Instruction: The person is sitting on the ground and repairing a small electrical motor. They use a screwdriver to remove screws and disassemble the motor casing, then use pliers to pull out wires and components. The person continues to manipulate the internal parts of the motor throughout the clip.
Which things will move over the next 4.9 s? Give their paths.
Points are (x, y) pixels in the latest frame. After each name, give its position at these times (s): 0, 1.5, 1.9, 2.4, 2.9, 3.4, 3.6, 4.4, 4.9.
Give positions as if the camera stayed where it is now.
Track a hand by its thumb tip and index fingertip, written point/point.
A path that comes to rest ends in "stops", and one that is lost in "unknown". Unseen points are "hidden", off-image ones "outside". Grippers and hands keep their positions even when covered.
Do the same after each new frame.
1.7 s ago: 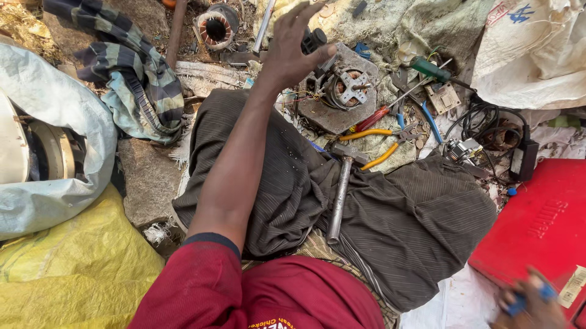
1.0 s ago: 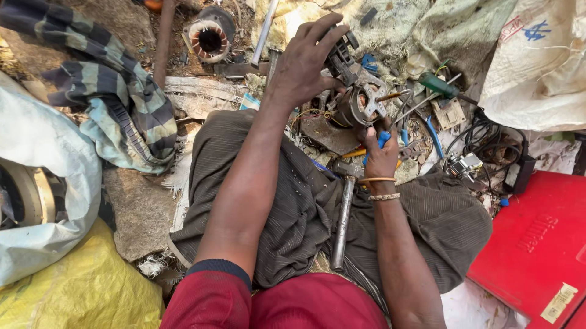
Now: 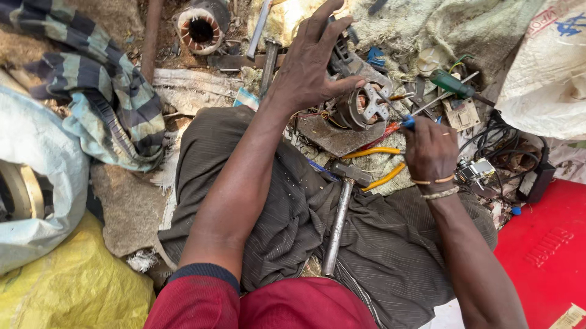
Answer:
blue-handled screwdriver: (408, 122) (415, 113) (417, 109) (385, 184) (384, 193) stops
yellow-handled pliers: (388, 163) (388, 163) (388, 163) (388, 163) (397, 156) (378, 188) (371, 191) (395, 135) (410, 120)
left hand: (362, 85)/(352, 19) (357, 81)/(350, 16) (354, 80)/(345, 16) (341, 41)/(324, 35) (326, 47)/(316, 45) (324, 31)/(310, 19) (322, 34)/(314, 33) (338, 42)/(320, 42) (343, 48)/(333, 49)
right hand: (402, 130)/(412, 124) (414, 114)/(416, 112) (413, 119)/(416, 109) (396, 175)/(406, 158) (397, 151)/(410, 149) (382, 186)/(381, 152) (387, 191)/(374, 157) (410, 150)/(398, 120) (428, 133)/(439, 123)

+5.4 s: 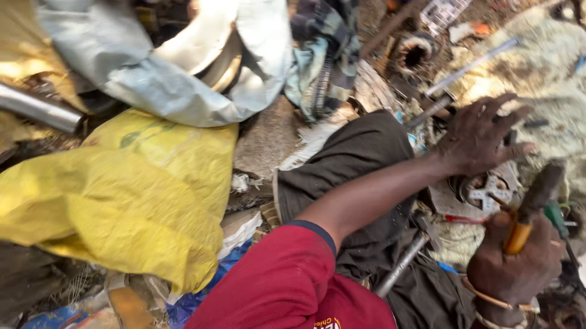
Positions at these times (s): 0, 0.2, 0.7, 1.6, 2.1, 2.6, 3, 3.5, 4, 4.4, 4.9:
small electric motor with black bracket: (481, 187) (476, 186) (489, 184) (480, 188) (540, 188) (531, 173) (520, 195) (497, 184) (472, 183) (476, 185) (471, 185)
yellow-handled pliers: (526, 219) (364, 85) outside (533, 270) (509, 276) (509, 276) (509, 276) (509, 276) (481, 263) (490, 259) (465, 254)
blue-handled metal snips: (554, 252) (554, 252) (554, 252) (554, 252) (554, 252) (554, 252) (554, 252) (554, 252) (554, 252) (554, 252) (535, 233)
left hand: (534, 150)/(538, 99) (524, 139)/(523, 87) (510, 122)/(488, 100) (509, 142)/(475, 123) (521, 126)/(504, 126) (503, 174)/(500, 158) (489, 178)/(490, 172) (495, 160)/(492, 149) (470, 171)/(472, 158) (479, 168)/(474, 157) (468, 169)/(476, 159)
right hand: (494, 211)/(501, 216) (392, 113)/(394, 77) (567, 261)/(577, 253) (506, 189)/(481, 188) (499, 209)/(555, 214) (526, 196)/(558, 201) (515, 202)/(540, 204) (444, 203)/(474, 201) (470, 260)/(479, 261) (474, 271)/(476, 266) (484, 246)/(491, 249)

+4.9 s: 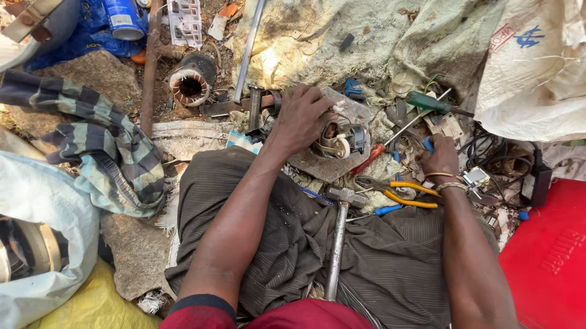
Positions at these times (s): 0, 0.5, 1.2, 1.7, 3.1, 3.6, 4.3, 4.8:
blue-handled metal snips: (417, 135) (536, 181) (415, 140) (389, 136) (411, 148) (408, 135) (421, 134) (431, 133)
bundle of wires with white connector: hidden (354, 121) (356, 109) (355, 109) (243, 173) outside outside hidden
left hand: (334, 118)/(333, 104) (346, 126)/(344, 117) (361, 108)/(360, 96) (359, 109)/(357, 98) (211, 175)/(225, 163) outside outside (165, 296)/(168, 267)
right hand: (425, 149)/(433, 146) (523, 200)/(544, 194) (403, 189)/(392, 146) (390, 176)/(383, 144) (408, 158)/(427, 135) (398, 142)/(415, 107) unknown

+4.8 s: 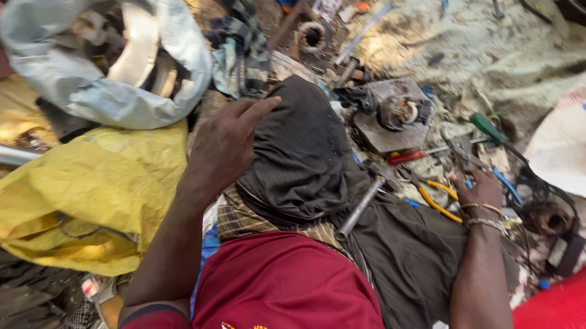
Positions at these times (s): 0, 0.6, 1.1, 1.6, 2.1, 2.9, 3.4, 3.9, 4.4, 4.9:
small electric motor with black bracket: (396, 111) (395, 121) (392, 122) (392, 123) (400, 126) (408, 131) (406, 132) (405, 134) (405, 132) (404, 126)
blue-handled screwdriver: (410, 203) (410, 203) (410, 203) (407, 211) (460, 189) (446, 139) (451, 134) (448, 134) (447, 128) (445, 124)
yellow-handled pliers: (427, 187) (427, 189) (449, 199) (436, 186) stops
blue-handled metal snips: (476, 164) (470, 176) stops
left hand: (255, 126)/(272, 104) (347, 111)/(360, 92) (339, 106)/(359, 88) (339, 104)/(359, 87) (353, 107)/(370, 91) (384, 134)/(404, 111) (377, 131)/(396, 114) (377, 131)/(396, 115) (379, 128)/(396, 113) (380, 120)/(393, 108)
right hand: (453, 177)/(472, 174) (423, 199)/(437, 191) (418, 200)/(428, 186) (397, 225)/(399, 212) (462, 189)/(468, 178) (452, 166)/(461, 156) (459, 161)/(464, 152) (452, 157)/(462, 155) (467, 160)/(466, 141) (462, 152)/(476, 150)

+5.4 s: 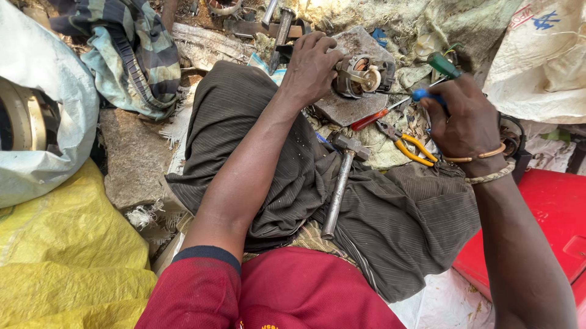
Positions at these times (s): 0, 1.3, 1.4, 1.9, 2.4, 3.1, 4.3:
blue-handled screwdriver: (422, 94) (416, 90) (422, 90) (422, 94) (422, 100) (388, 111) (395, 115)
left hand: (329, 69)/(340, 55) (330, 69)/(337, 55) (330, 69)/(337, 55) (331, 72)/(337, 57) (330, 74)/(336, 57) (335, 77)/(342, 63) (342, 78)/(350, 60)
right hand: (422, 102)/(434, 103) (418, 101)/(428, 87) (419, 100)/(437, 84) (428, 105)/(444, 92) (428, 103)/(438, 94) (375, 92)/(380, 96) (388, 94)/(389, 98)

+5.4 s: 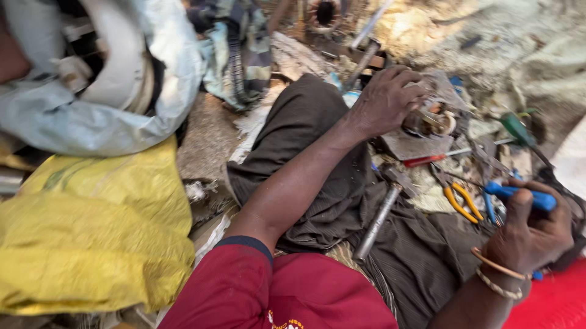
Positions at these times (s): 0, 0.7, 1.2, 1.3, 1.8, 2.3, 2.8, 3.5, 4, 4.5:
small electric motor with black bracket: (428, 117) (428, 116) (428, 116) (428, 116) (428, 116) (428, 116) (445, 129) (442, 121) (427, 119) (427, 117)
blue-handled screwdriver: (499, 190) (487, 229) (469, 237) (463, 234) (463, 220) (501, 174) (493, 154) (486, 152) (486, 152) (490, 149)
left hand: (412, 101)/(418, 89) (288, 101)/(297, 85) (308, 84)/(298, 90) (310, 76)/(303, 76) (303, 74)/(298, 76) (390, 80)/(388, 74) (454, 150)/(452, 148) (452, 145)/(449, 140) (444, 95)/(443, 91) (429, 70)/(424, 66)
right hand: (524, 191)/(529, 189) (508, 233)/(514, 227) (487, 238)/(489, 234) (479, 234)/(483, 230) (475, 218)/(482, 213) (525, 179)/(548, 184) (511, 152)/(532, 155) (503, 143)/(517, 155) (492, 159)/(509, 158) (487, 154)/(516, 154)

